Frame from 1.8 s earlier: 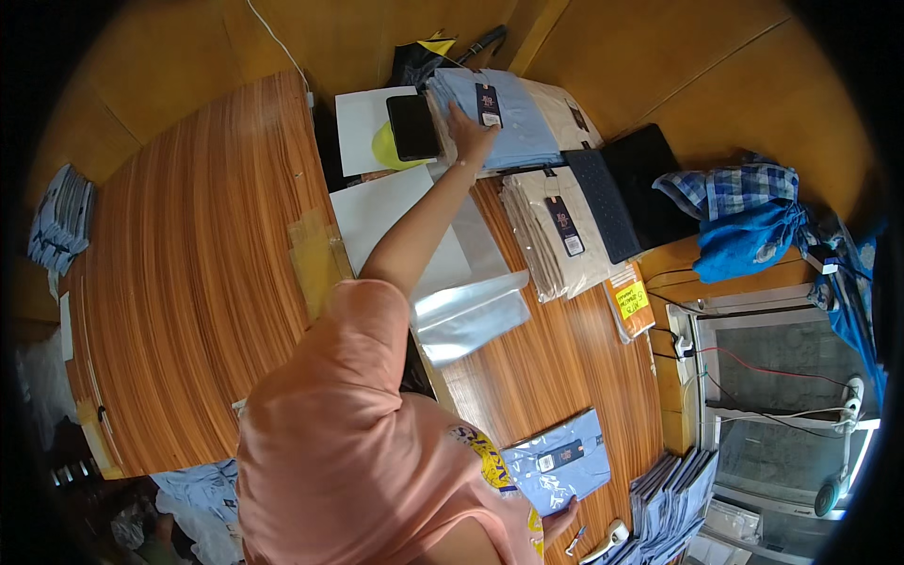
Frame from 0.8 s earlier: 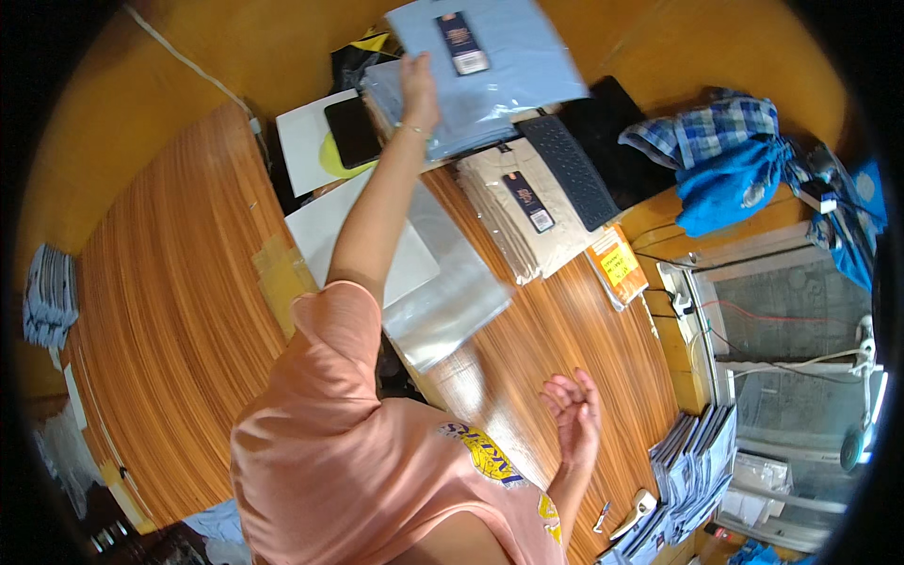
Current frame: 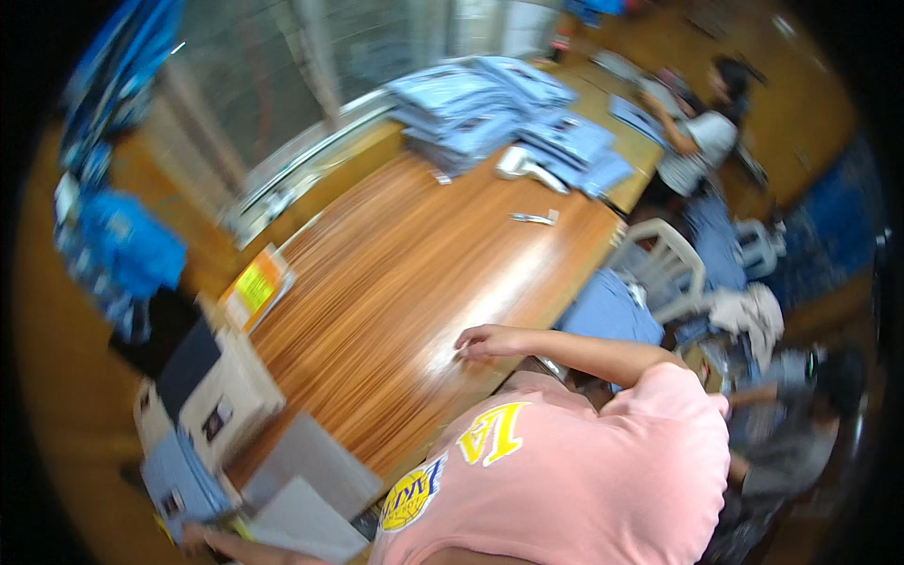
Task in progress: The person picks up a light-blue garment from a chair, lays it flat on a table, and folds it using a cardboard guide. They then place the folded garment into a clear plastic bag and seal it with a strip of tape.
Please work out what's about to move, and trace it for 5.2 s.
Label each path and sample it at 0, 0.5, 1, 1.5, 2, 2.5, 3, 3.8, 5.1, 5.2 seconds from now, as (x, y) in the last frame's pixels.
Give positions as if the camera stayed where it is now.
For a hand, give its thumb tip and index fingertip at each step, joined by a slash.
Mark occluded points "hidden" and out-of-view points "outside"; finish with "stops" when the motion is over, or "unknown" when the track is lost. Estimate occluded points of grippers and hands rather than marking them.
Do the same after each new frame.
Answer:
light-blue long-sleeved shirt: (610, 314) (610, 314) (610, 314) (610, 314) (610, 314) (610, 314) (610, 314) (610, 314) (595, 332) (597, 333)
left hand: (188, 512)/(184, 522) (303, 385)/(272, 404) (472, 257)/(454, 246) (464, 267)/(446, 257) (470, 264)/(452, 253) (474, 264)/(457, 252) (477, 265)/(458, 252) (512, 244)/(500, 225) (595, 257)/(594, 232) (594, 259)/(593, 233)
right hand: (464, 356)/(457, 350) (523, 357)/(513, 355) (624, 364)/(625, 363) (599, 373)/(598, 374) (614, 364)/(615, 364) (608, 347)/(608, 347) (594, 366)/(594, 365) (600, 362)/(600, 363) (623, 348)/(624, 343) (625, 346)/(624, 341)

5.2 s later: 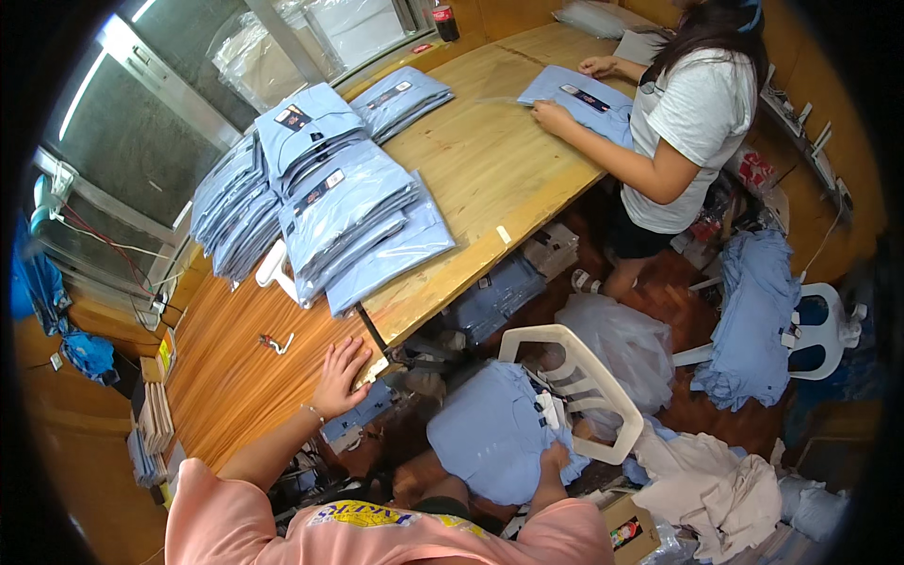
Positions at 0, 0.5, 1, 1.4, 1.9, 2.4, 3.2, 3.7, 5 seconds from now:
light-blue long-sleeved shirt: (497, 431) (513, 424) (499, 430) (505, 429) (498, 431) (502, 434) (487, 482) (492, 467) (495, 390)
left hand: (368, 386)/(368, 350) (381, 373)/(381, 337) (368, 388)/(368, 353) (374, 378)/(377, 347) (364, 368)/(362, 341) (303, 336)/(291, 317) (441, 412)/(467, 399) (421, 430)/(429, 427) (374, 388)/(371, 377)
right hand: (549, 452)/(555, 443) (534, 454)/(539, 447) (533, 460)/(542, 455) (521, 469)/(535, 465) (521, 460)/(533, 457) (488, 470)/(513, 461) (400, 517)/(407, 505) (493, 518)/(521, 507) (598, 400)/(599, 391)

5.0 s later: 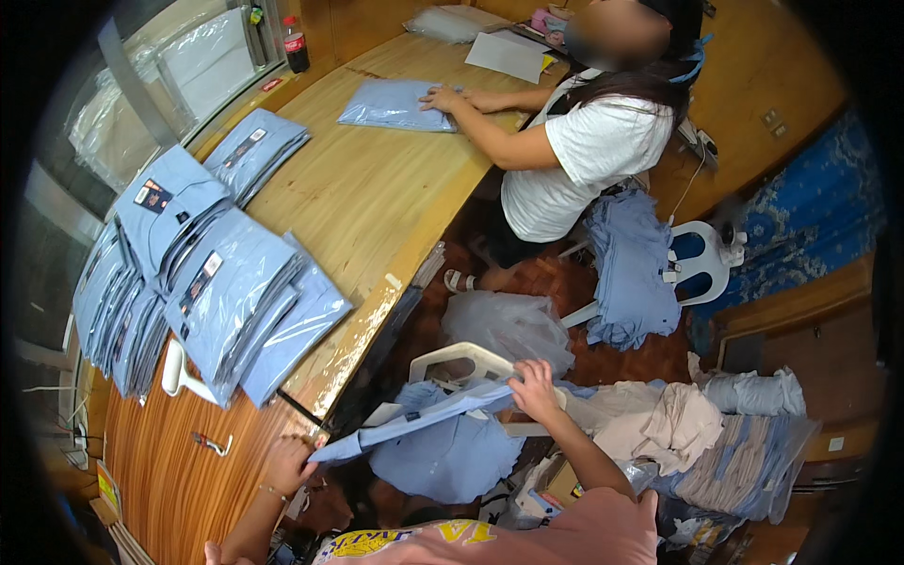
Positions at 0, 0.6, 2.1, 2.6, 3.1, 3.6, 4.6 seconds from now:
light-blue long-sleeved shirt: (421, 420) (420, 418) (386, 509) (308, 554) (128, 456) (160, 516) (160, 516)
left hand: (319, 463)/(311, 454) (326, 469)/(312, 456) (301, 560)/(298, 556) outside unknown
right hand: (514, 394)/(513, 387) (509, 389)/(510, 379) (433, 534)/(437, 526) outside/(325, 559) unknown

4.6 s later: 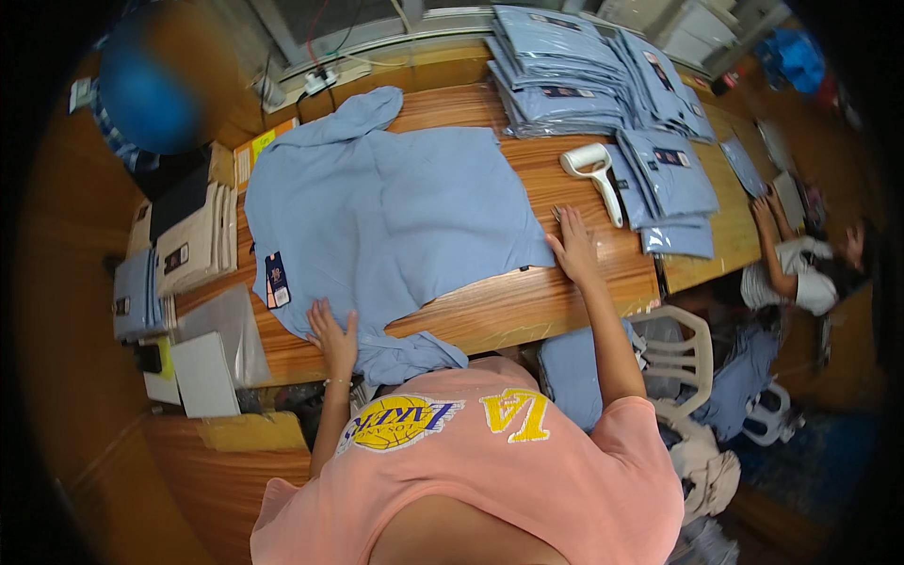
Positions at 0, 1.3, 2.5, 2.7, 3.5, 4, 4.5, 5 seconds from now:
light-blue long-sleeved shirt: (388, 219) (369, 95) (403, 254) (399, 250) (401, 247) (410, 247) stops
left hand: (350, 314)/(328, 297) (123, 172)/(137, 150) (310, 292)/(295, 280) (278, 252)/(268, 245) (271, 202)/(263, 194) (296, 268)/(288, 248) (274, 312)/(258, 295) (236, 368)/(214, 366)
right hand: (551, 232)/(564, 210) outside (560, 206)/(568, 204) (552, 186)/(556, 177) (470, 131)/(470, 112) (509, 216)/(515, 189) (478, 238)/(478, 208) outside

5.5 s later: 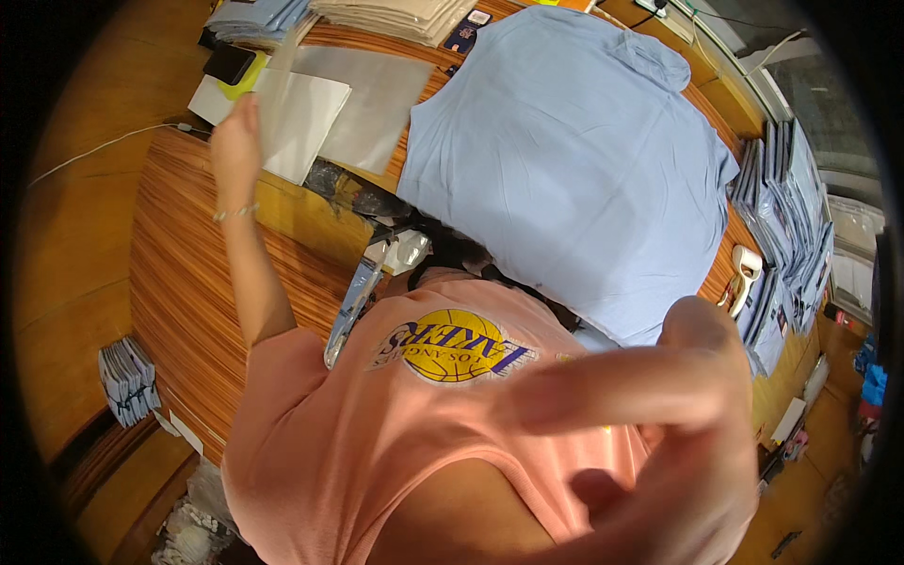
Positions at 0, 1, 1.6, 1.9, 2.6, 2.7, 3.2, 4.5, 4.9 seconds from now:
cardboard guide sheet: (280, 85) (579, 209) (579, 209) (579, 209) (579, 209) (579, 209) (579, 209) (577, 208) (556, 138)
left hand: (257, 105)/(256, 111) (468, 45)/(471, 43) (426, 152)/(429, 128) (426, 149)/(430, 127) (426, 146)/(428, 126) (426, 146)/(429, 126) (425, 147)/(430, 128) (521, 201)/(529, 172) (434, 107)/(417, 84)
right hand: (655, 546)/outside (654, 268)/(667, 266) (647, 268)/(663, 270) (645, 265)/(663, 269) (642, 260)/(663, 266) unknown

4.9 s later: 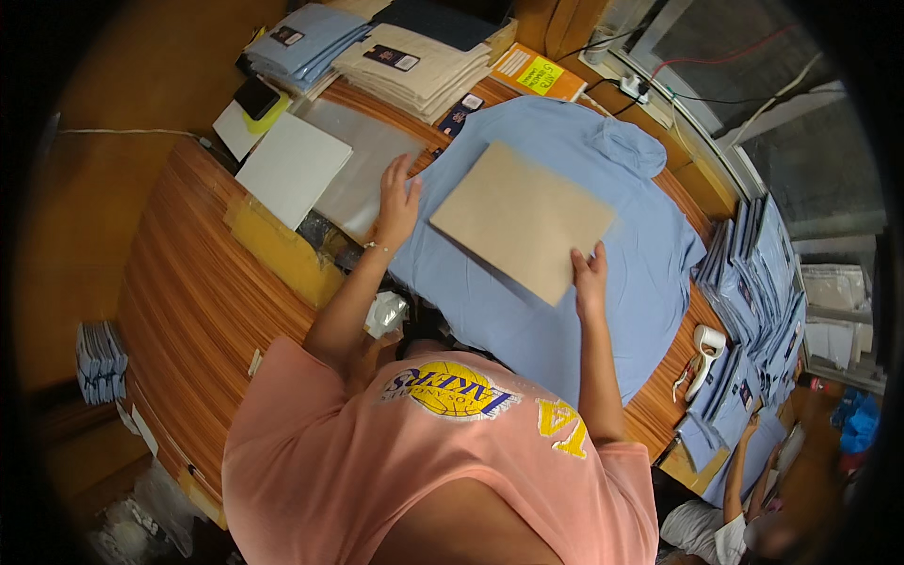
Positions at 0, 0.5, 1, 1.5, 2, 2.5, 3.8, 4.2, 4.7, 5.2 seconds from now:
light-blue long-sleeved shirt: (554, 247) (554, 247) (554, 247) (554, 247) (548, 260) (535, 263) (566, 235) (550, 248) (530, 268) (542, 266)
cardboard guide sheet: (523, 220) (495, 199) stops
left hand: (417, 183)/(406, 161) (456, 231)/(457, 203) (453, 231)/(452, 203) (430, 225)/(430, 208) (425, 290)/(441, 302) (384, 260)/(383, 253) (544, 208)/(549, 203) (527, 228)/(537, 216) (495, 237)/(498, 211) (456, 238)/(457, 198)
right hand: (576, 248)/(582, 236) (544, 224)/(560, 215) (536, 230)/(547, 216) (571, 254)/(580, 241) (587, 441)/(600, 428) (620, 436)/(618, 433) (667, 332)/(676, 333) (623, 351)/(647, 342) (584, 273)/(594, 260) (548, 120)/(562, 119)

